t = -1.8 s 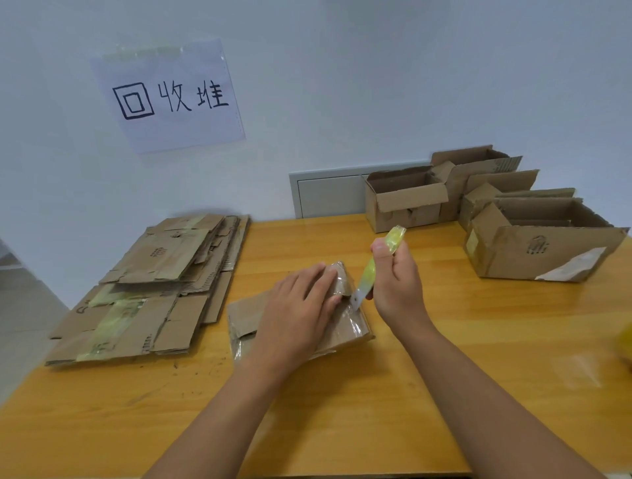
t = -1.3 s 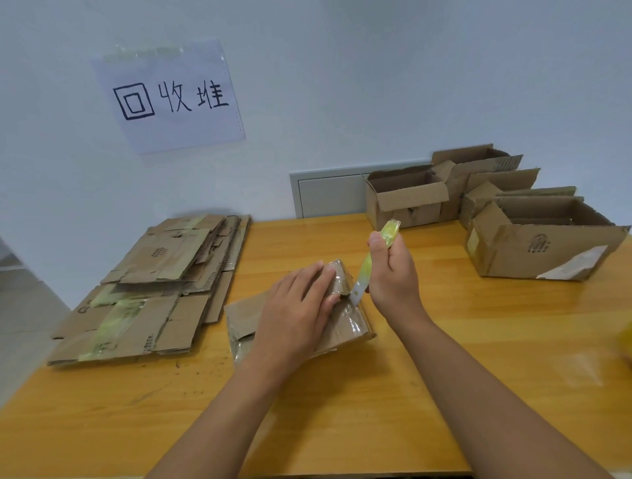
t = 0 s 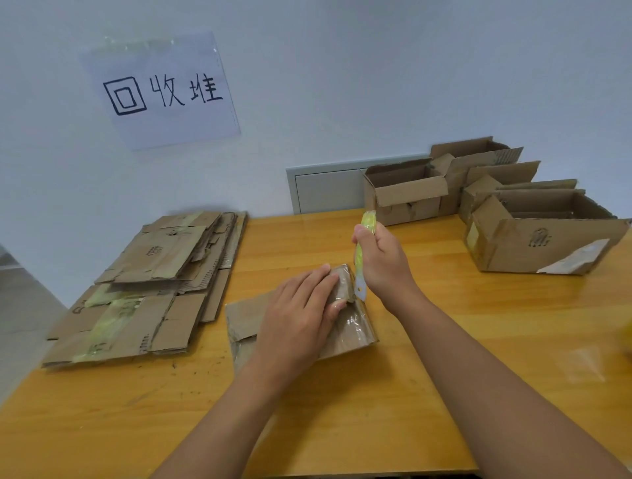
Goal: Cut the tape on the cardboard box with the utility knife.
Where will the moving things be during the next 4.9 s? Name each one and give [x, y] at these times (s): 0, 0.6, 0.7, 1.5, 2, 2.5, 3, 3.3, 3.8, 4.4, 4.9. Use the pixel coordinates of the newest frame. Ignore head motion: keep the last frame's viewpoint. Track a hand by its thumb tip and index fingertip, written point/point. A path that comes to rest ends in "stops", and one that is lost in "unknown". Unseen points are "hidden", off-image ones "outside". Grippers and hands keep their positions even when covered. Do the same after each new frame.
small cardboard box with shipping label: [301, 318] [304, 318] [303, 318] [305, 323] [301, 306] [292, 295] [293, 290] [304, 291] [309, 306] [302, 282] [303, 286]
yellow utility knife: [362, 255] [360, 228] [369, 225] [364, 265] [368, 262] [364, 257] [392, 256] [376, 279] [385, 294] [376, 277] [372, 272]
left hand: [338, 296]/[330, 273] [339, 296]/[331, 275] [339, 297]/[331, 274] [332, 274]/[325, 263] [338, 287]/[331, 264] [357, 304]/[330, 274] [360, 315]/[324, 271] [353, 307]/[318, 268] [353, 323]/[336, 287] [349, 302]/[325, 264] [353, 310]/[331, 270]
right hand: [359, 224]/[353, 243] [360, 203]/[352, 218] [372, 200]/[363, 214] [344, 274]/[351, 251] [355, 264]/[359, 250] [350, 266]/[355, 242] [367, 271]/[379, 241] [368, 283]/[371, 257] [381, 300]/[377, 281] [371, 279]/[360, 265] [369, 276]/[358, 261]

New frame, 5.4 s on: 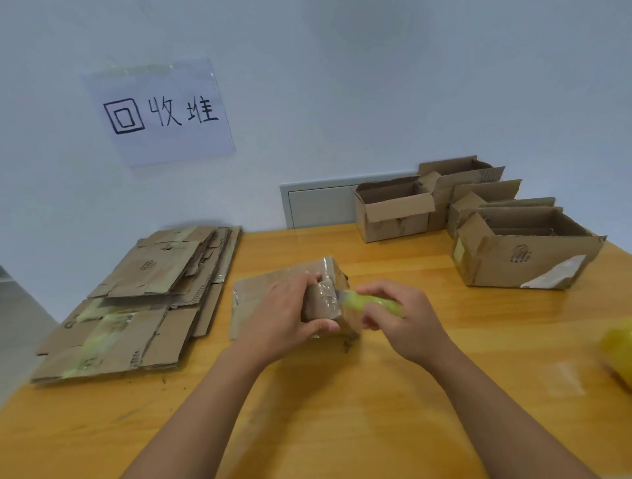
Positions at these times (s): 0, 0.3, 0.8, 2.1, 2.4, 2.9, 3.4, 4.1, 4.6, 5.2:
small cardboard box with shipping label: [294, 301] [309, 311] [302, 296] [312, 299] [306, 300] [298, 298] [297, 299] [289, 298] [320, 287] [331, 293]
yellow utility knife: [369, 303] [360, 250] [361, 272] [364, 251] [350, 238] [331, 226] [321, 221] [343, 226] [400, 270] [418, 297]
left hand: [340, 327]/[322, 279] [348, 357]/[342, 308] [279, 268]/[243, 259] [315, 285]/[301, 249] [307, 285]/[292, 251] [299, 284]/[283, 250] [295, 284]/[283, 251] [271, 248]/[268, 243] [350, 259]/[345, 254] [383, 309]/[361, 282]
right hand: [366, 302]/[355, 291] [341, 266]/[345, 239] [337, 296]/[348, 260] [359, 234]/[362, 264] [342, 218]/[345, 245] [321, 208]/[327, 234] [309, 204]/[317, 227] [340, 225]/[333, 203] [391, 270]/[388, 255] [412, 300]/[408, 285]

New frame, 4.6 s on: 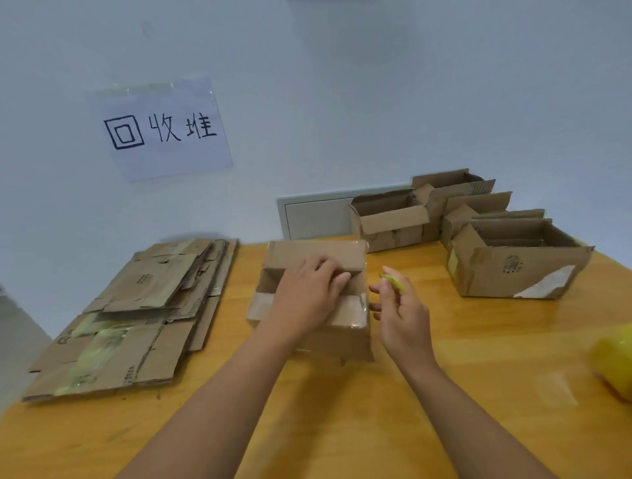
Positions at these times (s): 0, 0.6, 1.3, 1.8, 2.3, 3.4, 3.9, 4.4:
small cardboard box with shipping label: [314, 299] [325, 305] [326, 299] [330, 291] [321, 304] [283, 301] [262, 297] [262, 299]
yellow utility knife: [392, 281] [407, 308] [400, 306] [403, 280] [391, 283] [346, 257] [337, 247] [345, 246]
left hand: [343, 271]/[338, 266] [376, 320]/[354, 294] [376, 321]/[355, 291] [377, 330]/[356, 296] [324, 309]/[314, 304] [230, 295]/[223, 281] [239, 317]/[200, 304] [242, 317]/[215, 317]
right hand: [383, 282]/[380, 266] [405, 311]/[400, 296] [403, 311]/[392, 296] [376, 277]/[394, 268] [370, 281]/[388, 272] [307, 282]/[339, 252] [310, 258]/[311, 256] [319, 252]/[321, 248]

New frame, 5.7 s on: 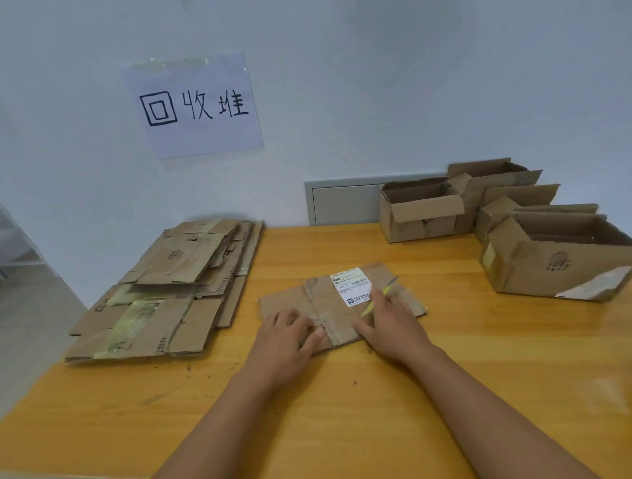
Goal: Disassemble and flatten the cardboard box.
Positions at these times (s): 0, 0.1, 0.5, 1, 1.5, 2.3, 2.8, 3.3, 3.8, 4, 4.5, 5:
small cardboard box with shipping label: [341, 306] [341, 305] [334, 306] [332, 303] [340, 305] [335, 306] [346, 295] [314, 253] [203, 252] [177, 240] [185, 257] [189, 254]
yellow utility knife: [378, 298] [379, 301] [407, 292] [408, 302] [446, 331] stops
left hand: [320, 329]/[317, 318] [326, 320]/[322, 298] [331, 320]/[322, 300] [329, 317]/[318, 297] [333, 321]/[325, 297] [334, 323]/[325, 298] [330, 318]/[321, 296] [289, 280]/[295, 280] [160, 278]/[139, 246] [131, 256]/[123, 235] [156, 267]/[162, 265] [183, 274]/[181, 265]
right hand: [355, 316]/[372, 288] [354, 317]/[373, 288] [391, 298]/[391, 280] [397, 300]/[411, 291] [342, 310]/[350, 284] [362, 298]/[378, 277] [389, 259]/[395, 247] [368, 246]/[377, 239] [230, 303]/[229, 273] [187, 277]/[197, 249] [188, 288]/[200, 269] [188, 288]/[201, 265]

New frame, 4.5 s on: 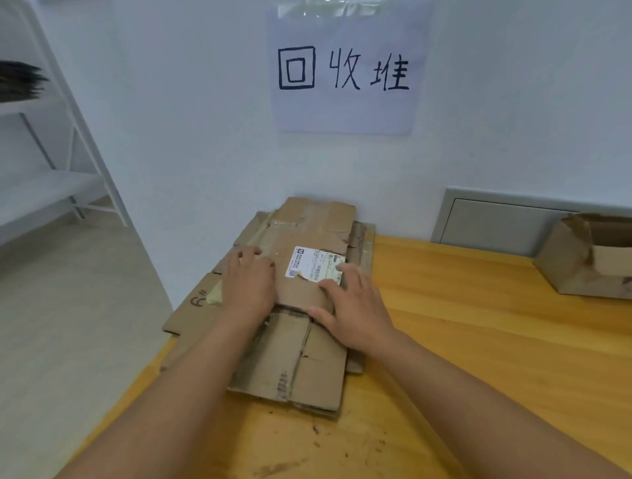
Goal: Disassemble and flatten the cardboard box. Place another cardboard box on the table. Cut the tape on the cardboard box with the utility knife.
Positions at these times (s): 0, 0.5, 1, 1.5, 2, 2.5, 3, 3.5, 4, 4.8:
cardboard box with torn white label: outside outside outside outside outside [630, 350] [615, 361] outside [616, 381] outside
left hand: [267, 265]/[271, 262] [298, 281]/[291, 266] [426, 290]/[429, 302] [599, 329]/[595, 344] [577, 341]/[529, 302] [536, 343]/[498, 274] [607, 388]/[577, 336] [565, 307]/[557, 318] [623, 416]/[584, 342] [596, 376]/[527, 303]
right hand: [309, 305]/[319, 280] [310, 306]/[319, 274] [495, 330]/[489, 291] outside outside [598, 366]/[562, 347] outside outside outside outside

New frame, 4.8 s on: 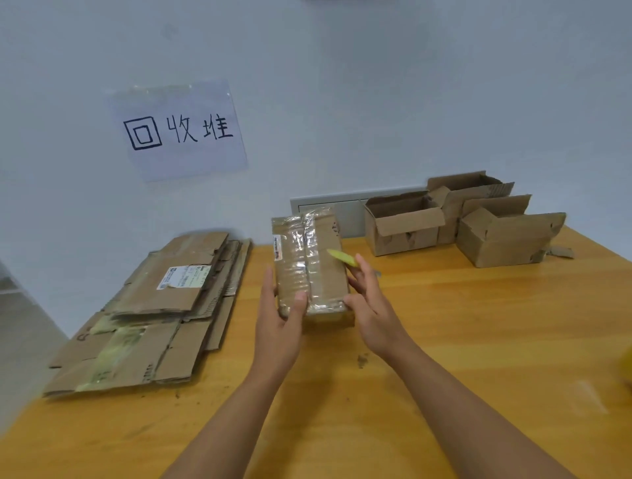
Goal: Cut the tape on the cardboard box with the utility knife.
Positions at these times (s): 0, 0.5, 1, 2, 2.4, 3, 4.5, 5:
yellow utility knife: [346, 260] [369, 282] [367, 238] [356, 273] [355, 277] [348, 301] [386, 311] [380, 286]
cardboard box with torn white label: [311, 267] [325, 287] [337, 298] [353, 319] [352, 321] [332, 305] [337, 291] [325, 296]
left hand: [305, 292]/[271, 262] [318, 256]/[289, 223] [317, 258]/[282, 227] [346, 303]/[304, 255] [345, 304]/[301, 256] [319, 289]/[273, 259] [355, 316]/[335, 286] [367, 326]/[341, 296]
right hand: [343, 292]/[354, 251] [372, 312]/[364, 277] [362, 248]/[361, 247] [360, 277]/[358, 256] [359, 281]/[358, 261] [350, 301]/[346, 290] [387, 309]/[378, 305] [378, 288]/[374, 266]

